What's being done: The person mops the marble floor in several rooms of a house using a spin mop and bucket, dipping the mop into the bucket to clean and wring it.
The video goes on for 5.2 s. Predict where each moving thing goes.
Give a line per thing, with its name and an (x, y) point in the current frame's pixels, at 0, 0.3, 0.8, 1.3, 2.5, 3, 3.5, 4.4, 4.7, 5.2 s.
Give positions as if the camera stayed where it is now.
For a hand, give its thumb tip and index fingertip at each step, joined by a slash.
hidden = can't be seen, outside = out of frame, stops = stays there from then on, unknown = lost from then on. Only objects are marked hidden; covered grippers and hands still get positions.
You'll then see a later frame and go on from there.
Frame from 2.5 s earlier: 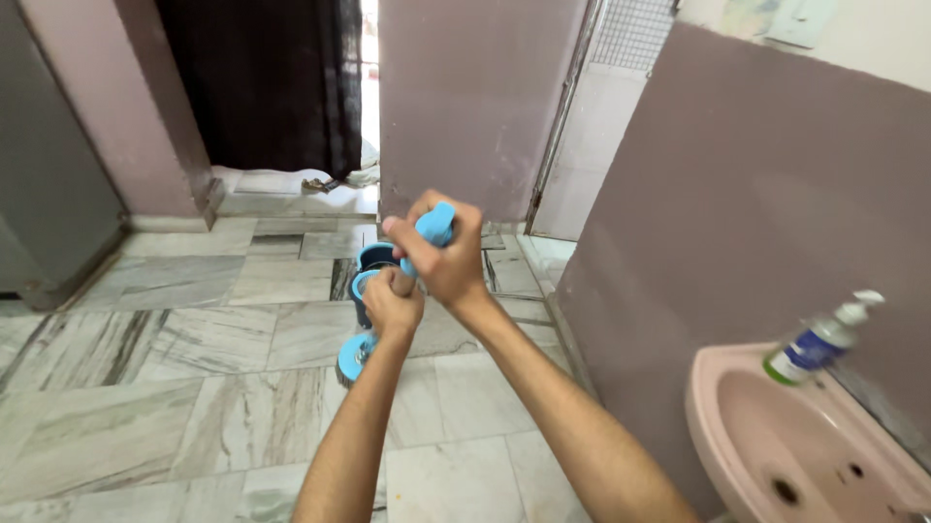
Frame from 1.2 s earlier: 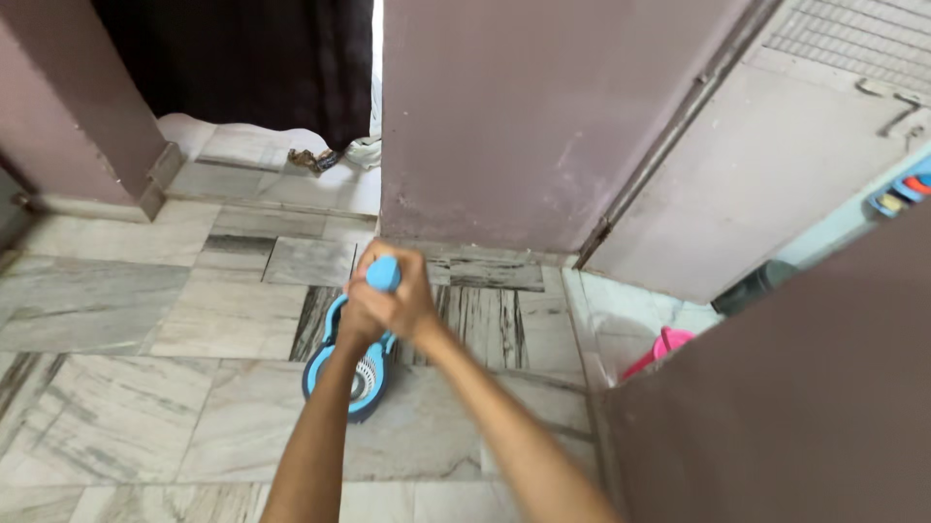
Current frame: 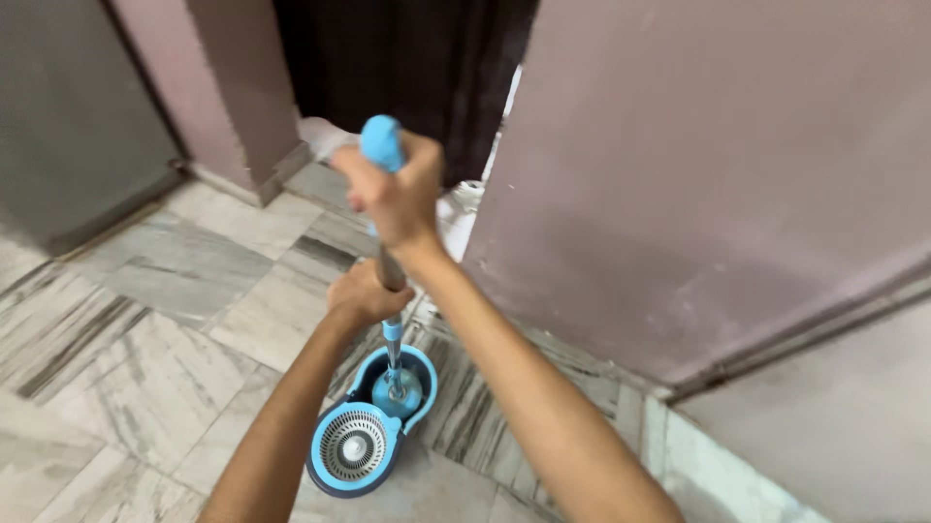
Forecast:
blue spin mop with steel handle: (391, 298) (412, 306) (438, 287) (428, 284) (467, 275) (378, 370) (399, 441) (476, 275) (536, 249) (553, 228)
left hand: (412, 289)/(386, 276) (424, 308)/(415, 305) (445, 285)/(438, 283) (438, 280)/(429, 289) (443, 198)/(421, 195) (383, 320)/(363, 325) (377, 260)/(368, 294) (485, 233)/(453, 244) (541, 235)/(514, 238) (530, 192)/(502, 197)
right hand: (348, 157)/(358, 181) (405, 216)/(411, 229) (446, 187)/(454, 206) (417, 189)/(433, 206) outside (268, 158)/(333, 212) (206, 126)/(246, 155) (534, 89)/(544, 89) (614, 110)/(616, 109) outside/(653, 30)

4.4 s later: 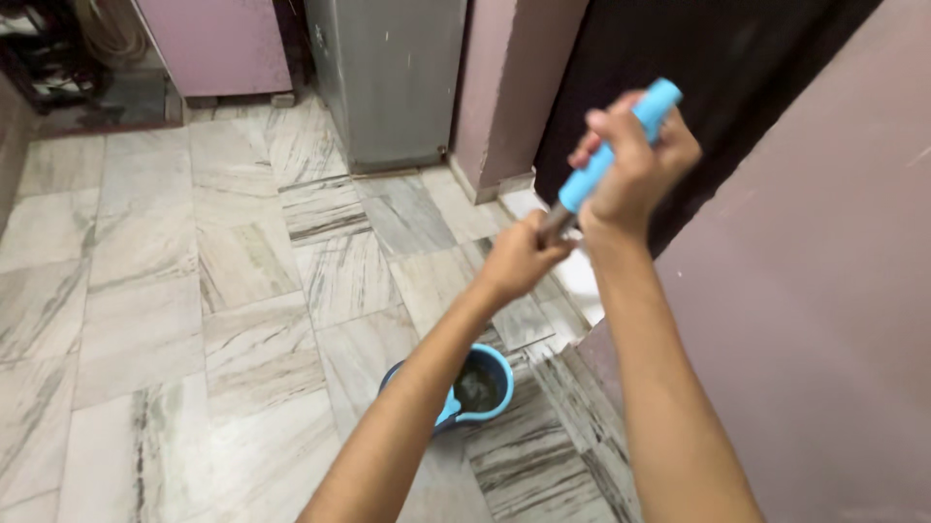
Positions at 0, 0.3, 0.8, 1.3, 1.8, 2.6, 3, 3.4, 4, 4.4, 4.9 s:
blue spin mop with steel handle: (535, 247) (597, 264) (602, 234) (398, 301) (434, 252) (403, 279) (403, 291) (429, 269) (424, 233) (420, 331) (349, 316)
left hand: (573, 243)/(547, 240) (621, 272)/(599, 266) (618, 220)/(596, 215) (409, 248)/(398, 230) (471, 175)/(470, 181) (423, 258)/(418, 264) (420, 257)/(411, 238) (453, 248)/(449, 253) (458, 176)/(456, 182) (436, 302)/(426, 292) (385, 314)/(375, 312)
right hand: (606, 110)/(616, 114) (694, 166)/(697, 166) (702, 51)/(701, 92) (319, 137)/(344, 154) (400, 65)/(424, 91) (374, 190)/(389, 210) (374, 192)/(384, 212) (416, 179)/(423, 200) (405, 48)/(415, 79) (404, 263)/(411, 274) (212, 203)/(250, 224)

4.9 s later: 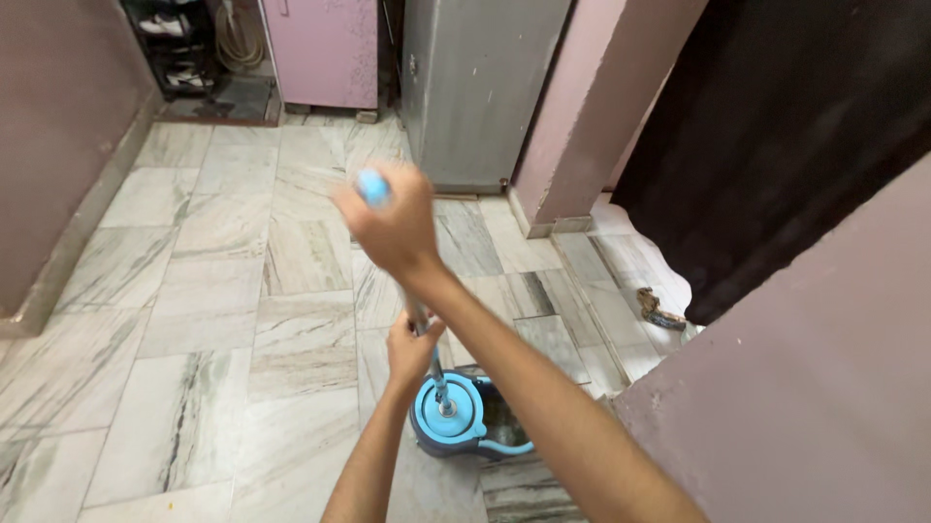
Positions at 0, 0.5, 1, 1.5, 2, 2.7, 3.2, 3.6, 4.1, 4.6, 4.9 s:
blue spin mop with steel handle: (419, 320) (237, 238) outside outside outside outside outside outside outside outside outside
left hand: (443, 328)/(433, 325) (325, 283)/(318, 286) outside outside outside outside outside outside outside outside outside
right hand: (345, 194)/(368, 217) outside outside unknown

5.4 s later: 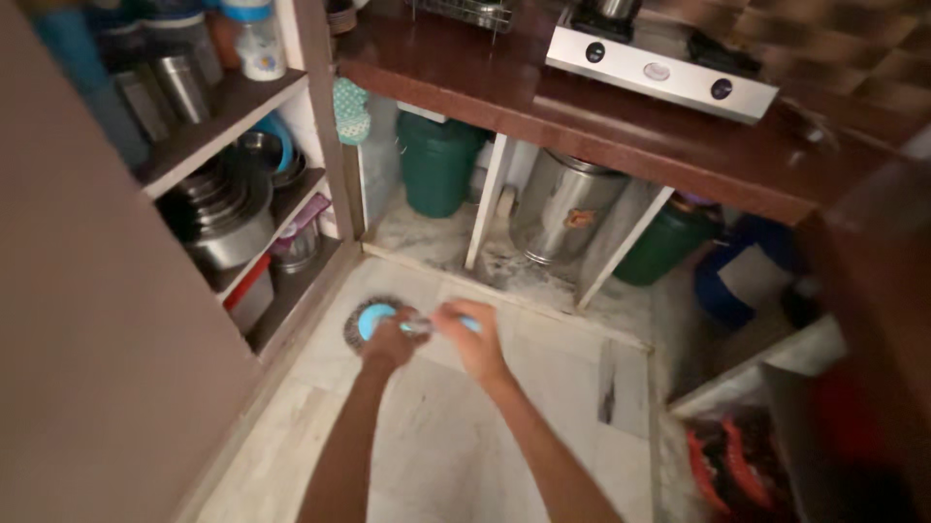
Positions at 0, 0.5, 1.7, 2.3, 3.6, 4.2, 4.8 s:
blue spin mop with steel handle: (412, 325) (399, 281) (429, 282) (716, 430) (442, 281) (682, 469) (707, 466)
left hand: (427, 336)/(405, 312) (415, 316)/(412, 289) (437, 303)/(429, 300) (708, 445)/(703, 441) (453, 310)/(440, 308) (664, 470)/(670, 466) (693, 490)/(694, 483)
right hand: (448, 311)/(440, 320) (419, 304)/(410, 298) (456, 286)/(451, 290) (785, 475)/(772, 485) (491, 296)/(487, 298) outside outside

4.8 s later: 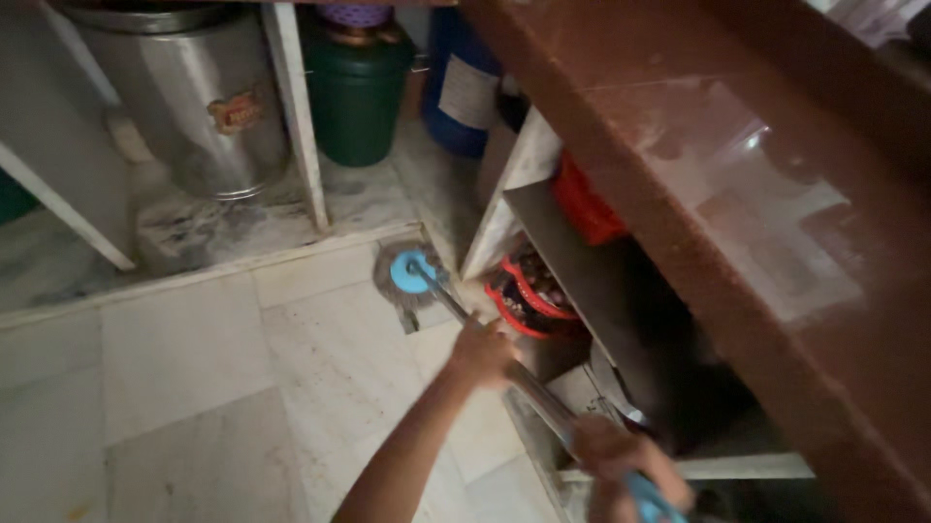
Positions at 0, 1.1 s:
blue spin mop with steel handle: (509, 368) outside
left hand: (512, 380)/(510, 369) outside
right hand: (613, 471)/(600, 468) outside

